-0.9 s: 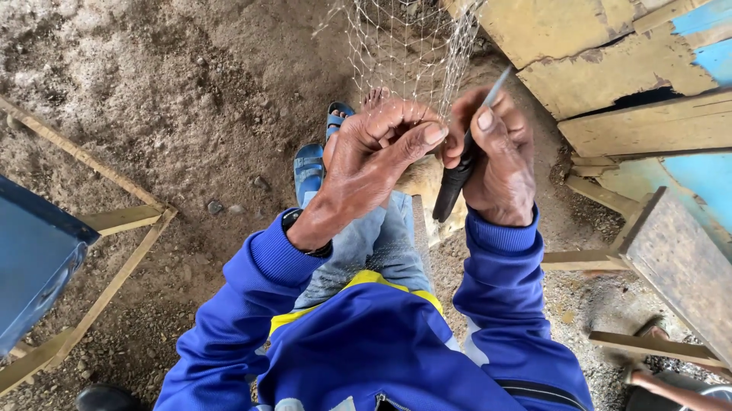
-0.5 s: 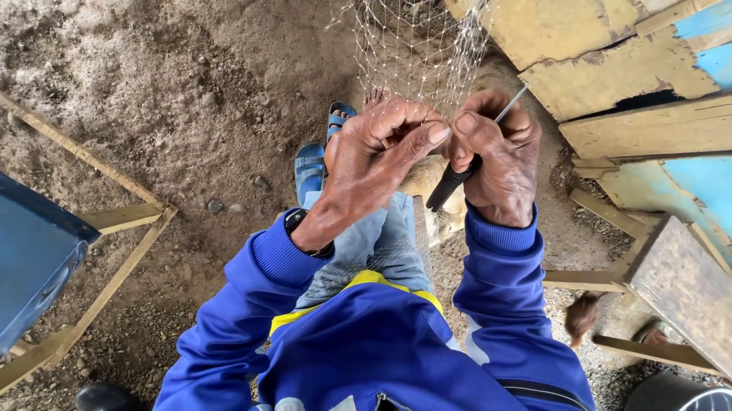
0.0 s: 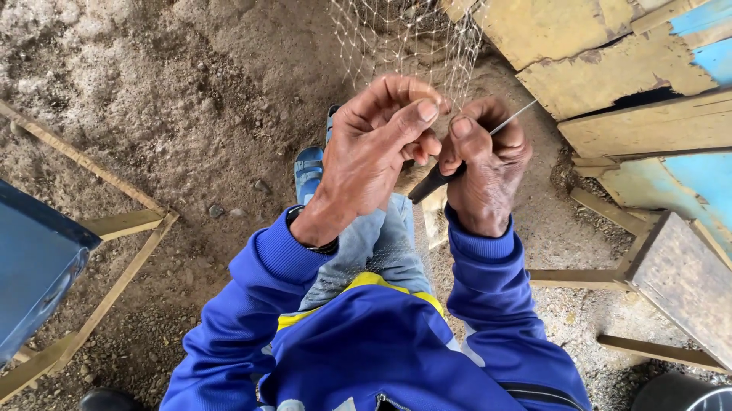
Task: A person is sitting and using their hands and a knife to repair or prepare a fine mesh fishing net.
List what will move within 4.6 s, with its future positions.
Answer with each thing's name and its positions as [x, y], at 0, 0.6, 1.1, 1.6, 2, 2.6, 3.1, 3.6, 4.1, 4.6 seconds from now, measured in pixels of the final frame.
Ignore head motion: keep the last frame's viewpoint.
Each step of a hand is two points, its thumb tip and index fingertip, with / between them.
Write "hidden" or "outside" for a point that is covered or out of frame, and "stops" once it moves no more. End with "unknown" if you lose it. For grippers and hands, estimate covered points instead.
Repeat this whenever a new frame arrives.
small black-handled knife: [467, 155] [464, 158] [447, 155] [444, 167] [436, 161] [441, 163] [441, 166] stops
white mesh fishing net: [414, 48] [409, 46] [399, 48] [400, 54] [398, 55] stops
left hand: [429, 110]/[434, 104] [436, 115]/[438, 112] [428, 114]/[430, 136] [431, 122]/[439, 125] [430, 126]/[439, 130] [434, 129]/[443, 127] [432, 128]/[439, 132] [430, 129]/[437, 136] [428, 128]/[435, 135] [435, 134]/[437, 147]
right hand: [458, 121]/[464, 127] [441, 130]/[449, 137] [477, 116]/[442, 124] [458, 145]/[436, 149] [450, 148]/[430, 145] [456, 134]/[431, 156] [457, 137]/[430, 165] [455, 139]/[427, 164] [455, 141]/[426, 164] [455, 147]/[427, 174]

